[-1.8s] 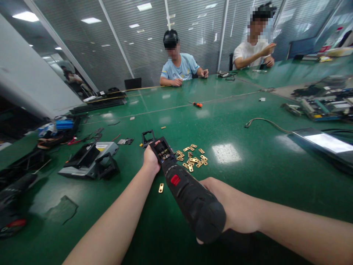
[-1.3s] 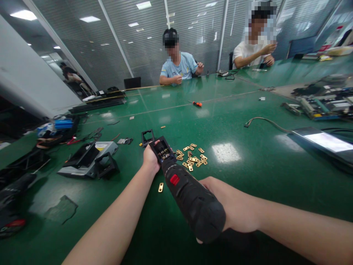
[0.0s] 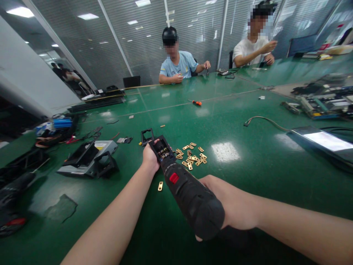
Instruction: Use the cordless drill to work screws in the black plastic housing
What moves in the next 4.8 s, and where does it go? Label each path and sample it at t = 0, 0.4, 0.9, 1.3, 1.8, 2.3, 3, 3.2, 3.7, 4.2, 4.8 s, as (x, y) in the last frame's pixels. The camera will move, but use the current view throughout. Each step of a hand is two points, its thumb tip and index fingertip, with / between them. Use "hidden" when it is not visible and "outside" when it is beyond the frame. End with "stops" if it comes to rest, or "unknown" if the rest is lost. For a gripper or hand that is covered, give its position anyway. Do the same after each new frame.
right hand: outside/(194, 217) (197, 259)/(195, 217) (196, 261)/(197, 219) (197, 257)/(196, 218) (196, 257)/(196, 219) (198, 258)/(197, 220) (198, 260)/(196, 218) (199, 260)/(196, 219) (199, 259)/(197, 219) (200, 264)/(195, 217) (200, 261)/(192, 214)

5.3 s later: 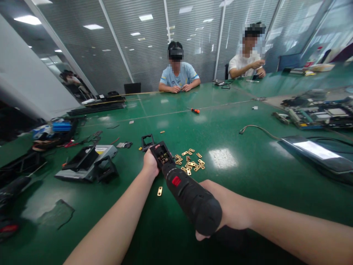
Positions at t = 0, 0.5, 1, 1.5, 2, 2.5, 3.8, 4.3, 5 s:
black cordless drill with red switch: (191, 198) (201, 189) (205, 196) (202, 200) (199, 199) (198, 201) (178, 183) (181, 188) (191, 197)
right hand: (201, 264)/(199, 224) (193, 231)/(189, 198) (193, 232)/(182, 185) (183, 222)/(175, 185) (186, 230)/(179, 195) (186, 234)/(176, 188) (172, 210)/(168, 179) (176, 222)/(170, 182) (182, 236)/(178, 197)

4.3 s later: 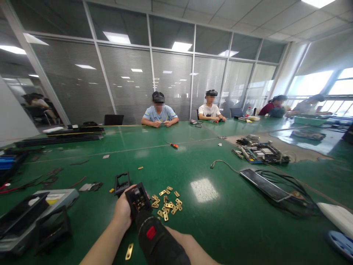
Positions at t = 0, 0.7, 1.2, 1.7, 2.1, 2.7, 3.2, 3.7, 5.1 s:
black cordless drill with red switch: (159, 243) (169, 253) (169, 253) (166, 254) (166, 254) (163, 255) (168, 251) (165, 255) (165, 260)
right hand: outside/(147, 236) outside/(155, 256) outside/(156, 263) outside/(153, 260) outside/(151, 255) outside/(148, 255) outside outside outside

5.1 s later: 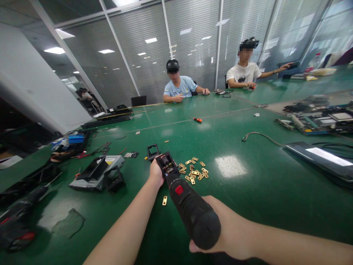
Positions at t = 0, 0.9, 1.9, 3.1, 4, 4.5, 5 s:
black cordless drill with red switch: (192, 210) (189, 210) (186, 212) (175, 200) (179, 203) stops
right hand: (192, 261)/(194, 231) outside/(194, 233) outside/(188, 231) (174, 227)/(179, 225) (172, 242)/(174, 227) (176, 241)/(179, 225) (183, 258)/(183, 227)

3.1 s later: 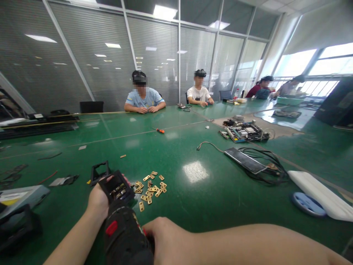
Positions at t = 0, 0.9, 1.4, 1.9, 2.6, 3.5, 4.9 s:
black cordless drill with red switch: (124, 237) (127, 241) (129, 239) (129, 242) (131, 249) (132, 249) (136, 249)

